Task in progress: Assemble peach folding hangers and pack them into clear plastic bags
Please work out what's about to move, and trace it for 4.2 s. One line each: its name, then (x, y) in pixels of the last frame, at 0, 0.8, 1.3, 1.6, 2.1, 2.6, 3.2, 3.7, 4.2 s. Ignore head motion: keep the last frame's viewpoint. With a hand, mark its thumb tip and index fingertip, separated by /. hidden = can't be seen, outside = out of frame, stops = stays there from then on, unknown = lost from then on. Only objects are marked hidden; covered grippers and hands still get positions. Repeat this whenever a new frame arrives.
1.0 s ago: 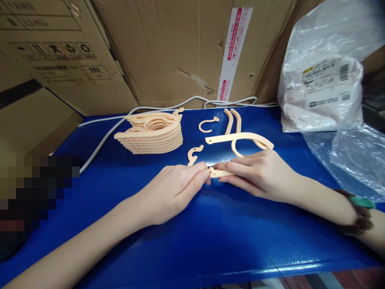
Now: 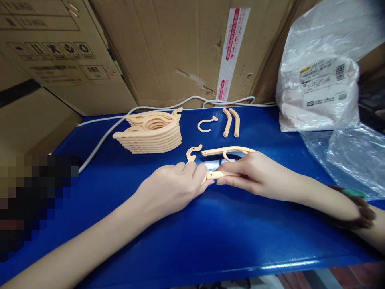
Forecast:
peach folding hanger body with hook: (232, 153) (232, 149) (230, 143) (228, 143) (228, 154) (235, 158) (234, 158) (233, 158) (228, 159)
peach hanger end extension: (204, 178) (199, 182) (189, 169) (189, 166) (199, 181) (208, 154) (214, 164) (216, 169) (216, 173)
left hand: (207, 179)/(192, 181) (207, 180)/(190, 187) (196, 166)/(185, 170) (196, 165)/(184, 169) (199, 181)/(197, 184) (200, 183)/(207, 183) (193, 169)/(202, 171) (203, 176)/(200, 171) (204, 176)/(203, 173)
right hand: (220, 183)/(225, 187) (219, 180)/(219, 179) (232, 152)/(230, 151) (233, 143)/(229, 145) (230, 147)/(227, 148) (235, 141)/(229, 138) (234, 144)/(230, 142) (232, 144)/(229, 144) (230, 151)/(227, 152)

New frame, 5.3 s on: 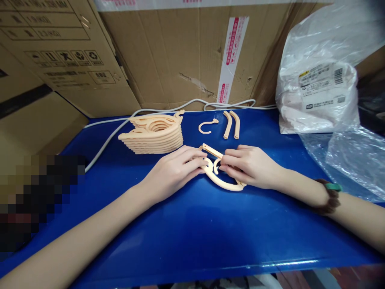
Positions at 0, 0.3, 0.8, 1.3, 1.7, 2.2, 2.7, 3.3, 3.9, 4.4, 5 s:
peach folding hanger body with hook: (221, 169) (220, 171) (211, 169) (198, 163) (200, 163) (201, 170) (197, 176) (199, 180) (207, 167) (210, 161) (211, 161)
peach hanger end extension: (212, 171) (208, 168) (204, 162) (200, 149) (203, 150) (204, 155) (205, 151) (206, 147) (207, 145) (205, 139) (205, 139)
peach hanger end extension: (192, 151) (192, 151) (192, 151) (192, 151) (192, 151) (192, 151) (223, 146) (257, 148) (231, 150) (236, 152) (239, 152)
left hand: (204, 170)/(208, 166) (205, 169)/(203, 155) (195, 153)/(197, 158) (196, 159)/(193, 151) (197, 160)/(196, 148) (198, 162)/(196, 151) (198, 158)/(200, 149) (204, 168)/(207, 155) (213, 177)/(217, 172) (211, 169)/(214, 164) (211, 170)/(214, 164)
right hand: (221, 169)/(224, 171) (221, 172)/(223, 171) (219, 182)/(212, 170) (230, 161)/(221, 149) (216, 169)/(219, 126) (224, 153)/(218, 126) (228, 147)/(227, 148) (251, 124)/(246, 129) (233, 154)/(223, 153) (235, 153)/(231, 159) (230, 158)/(227, 158)

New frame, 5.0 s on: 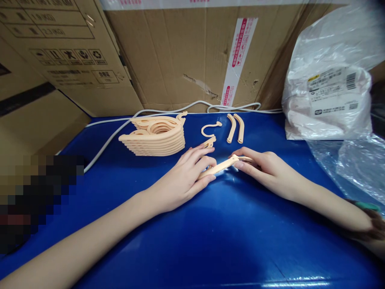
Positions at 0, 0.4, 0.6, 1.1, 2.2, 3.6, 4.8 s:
peach hanger end extension: (208, 144) (207, 143) (207, 142) (209, 147) (213, 157) (217, 162) (218, 165)
peach hanger end extension: (244, 159) (245, 163) (244, 165) (242, 168) (240, 173) stops
left hand: (214, 177)/(217, 170) (213, 173)/(216, 169) (209, 168)/(213, 164) (215, 174)/(218, 161) (216, 182)/(218, 179) stops
right hand: (234, 165)/(230, 163) (233, 169)/(235, 175) (233, 172)/(234, 176) (236, 175)/(232, 173) (236, 174)/(236, 170) (231, 176)/(254, 184) (232, 177)/(245, 180)

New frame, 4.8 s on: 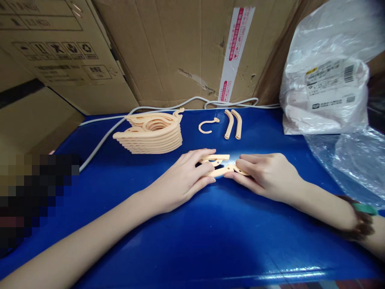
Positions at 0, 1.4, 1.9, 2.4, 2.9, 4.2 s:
peach folding hanger body with hook: (216, 167) (216, 170) (215, 170) (216, 172) (205, 178) (202, 175)
peach hanger end extension: (215, 161) (217, 164) (217, 166) (217, 166) (208, 152) (195, 141)
peach hanger end extension: (239, 170) (239, 174) (239, 175) (240, 177) (250, 188) (215, 170)
peach curved hanger arm: (230, 123) (230, 123) (230, 123) (230, 123) (230, 123) (214, 141)
left hand: (213, 179)/(216, 176) (215, 181)/(219, 176) (213, 182)/(220, 173) (214, 182)/(217, 178) (208, 172)/(215, 162) (203, 163)/(202, 155)
right hand: (230, 173)/(242, 175) (229, 178)/(245, 176) (229, 178)/(245, 178) (230, 179)/(246, 180) (232, 192)/(254, 192) (226, 195)/(222, 185)

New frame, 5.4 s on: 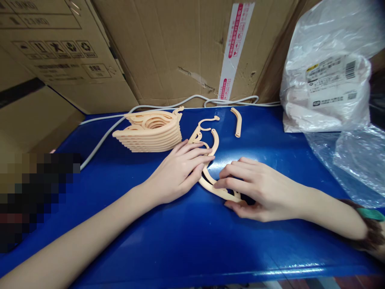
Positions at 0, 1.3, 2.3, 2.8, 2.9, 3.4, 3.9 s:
peach folding hanger body with hook: (208, 178) (221, 183) (220, 191) (216, 192) (215, 191) (214, 170) (213, 166)
peach hanger end extension: (196, 137) (206, 170) (208, 177) (202, 184) (200, 184) (200, 174) (199, 174)
peach hanger end extension: (214, 181) (237, 169) (227, 174) (221, 176) (219, 174) (211, 159) (207, 155)
left hand: (203, 165)/(216, 160) (195, 165)/(209, 162) (201, 171)/(212, 168) (197, 184)/(221, 158) (197, 185)/(221, 158) (211, 186)/(211, 150) (214, 184)/(213, 152)
right hand: (228, 202)/(217, 193) (237, 164)/(226, 163) (225, 179)/(219, 168) (224, 210)/(214, 167) (229, 225)/(211, 169) (225, 186)/(215, 153) (233, 168)/(227, 148)

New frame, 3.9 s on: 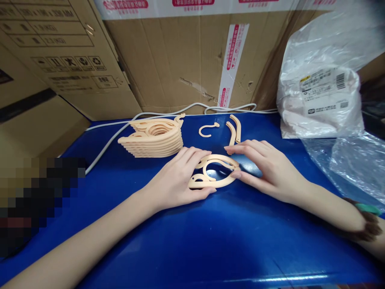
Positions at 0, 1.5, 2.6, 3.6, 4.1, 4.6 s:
peach folding hanger body with hook: (213, 171) (146, 125) stops
peach hanger end extension: (200, 179) (133, 130) stops
peach hanger end extension: (208, 161) (141, 119) stops
peach hanger hook: (206, 129) (206, 129) (206, 129) (206, 129) (206, 129) (222, 153)
peach curved hanger arm: (233, 135) (233, 135) (233, 135) (238, 154) stops
peach curved hanger arm: (238, 127) (238, 127) (238, 127) (246, 140) (250, 154) (250, 154)
peach hanger end extension: (177, 120) (177, 120) (177, 120) (216, 125) (221, 144) (210, 146)
left hand: (214, 189)/(213, 157) (148, 134)/(145, 103) (179, 154)/(192, 144) (205, 183)/(217, 179) stops
right hand: (232, 173)/(226, 154) (229, 175)/(220, 175) (201, 123)/(193, 119) (219, 155)/(209, 141) (211, 126)/(206, 120) (208, 135)/(203, 138)

